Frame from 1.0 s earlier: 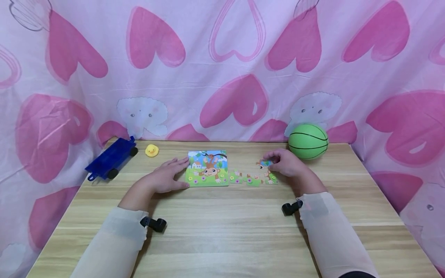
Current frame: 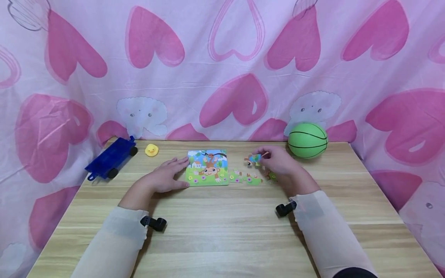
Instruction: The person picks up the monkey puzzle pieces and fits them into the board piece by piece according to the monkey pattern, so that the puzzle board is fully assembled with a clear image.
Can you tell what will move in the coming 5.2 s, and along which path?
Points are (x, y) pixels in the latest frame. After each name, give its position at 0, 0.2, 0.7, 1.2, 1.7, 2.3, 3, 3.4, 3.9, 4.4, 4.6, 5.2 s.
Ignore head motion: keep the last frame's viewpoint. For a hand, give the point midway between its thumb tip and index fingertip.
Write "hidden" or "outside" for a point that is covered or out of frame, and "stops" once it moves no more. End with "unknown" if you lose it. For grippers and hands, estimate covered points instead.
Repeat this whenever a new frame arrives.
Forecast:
blue puzzle piece with monkey eye: (252, 161) (241, 161) (219, 160) (217, 163) stops
green puzzle piece with flowers: (235, 176) (235, 176) (235, 176) (235, 176) (235, 176) (235, 176) (235, 176) (235, 176) (235, 176) (235, 174) (234, 172) (222, 169)
right hand: (257, 158) (244, 157) (222, 155) (218, 162) (218, 165) (218, 167) (226, 161) (236, 171) (237, 176) (236, 174) (235, 171) (222, 166)

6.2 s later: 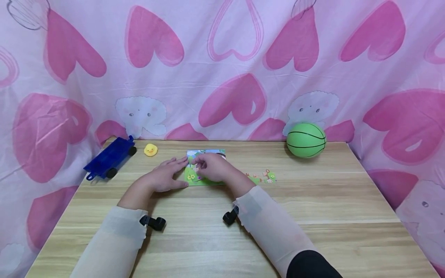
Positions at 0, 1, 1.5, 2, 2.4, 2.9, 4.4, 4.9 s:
right hand: (194, 169) (193, 178) (191, 178) (191, 177) (192, 176) (193, 176) (251, 177) (251, 179)

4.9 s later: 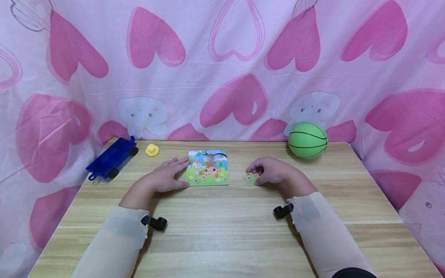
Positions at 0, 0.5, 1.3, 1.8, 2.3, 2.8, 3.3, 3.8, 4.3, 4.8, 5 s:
green puzzle piece with grass: (251, 178) (245, 174) (209, 172) (206, 176) stops
right hand: (252, 179) (245, 171) (206, 169) (205, 175) (205, 177) (205, 178) (217, 165) (263, 164) (274, 173) stops

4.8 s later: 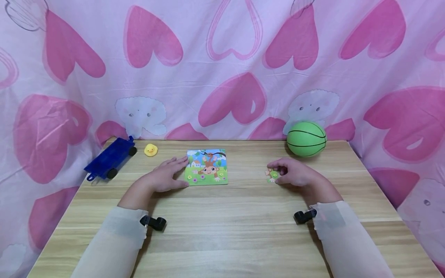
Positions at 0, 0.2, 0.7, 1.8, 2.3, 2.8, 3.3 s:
green puzzle piece with monkey hand: (272, 175) (272, 175) (267, 173) (223, 166) (219, 171) (219, 174) (219, 176)
right hand: (273, 176) (273, 175) (269, 171) (222, 162) (218, 168) (218, 173) (218, 175)

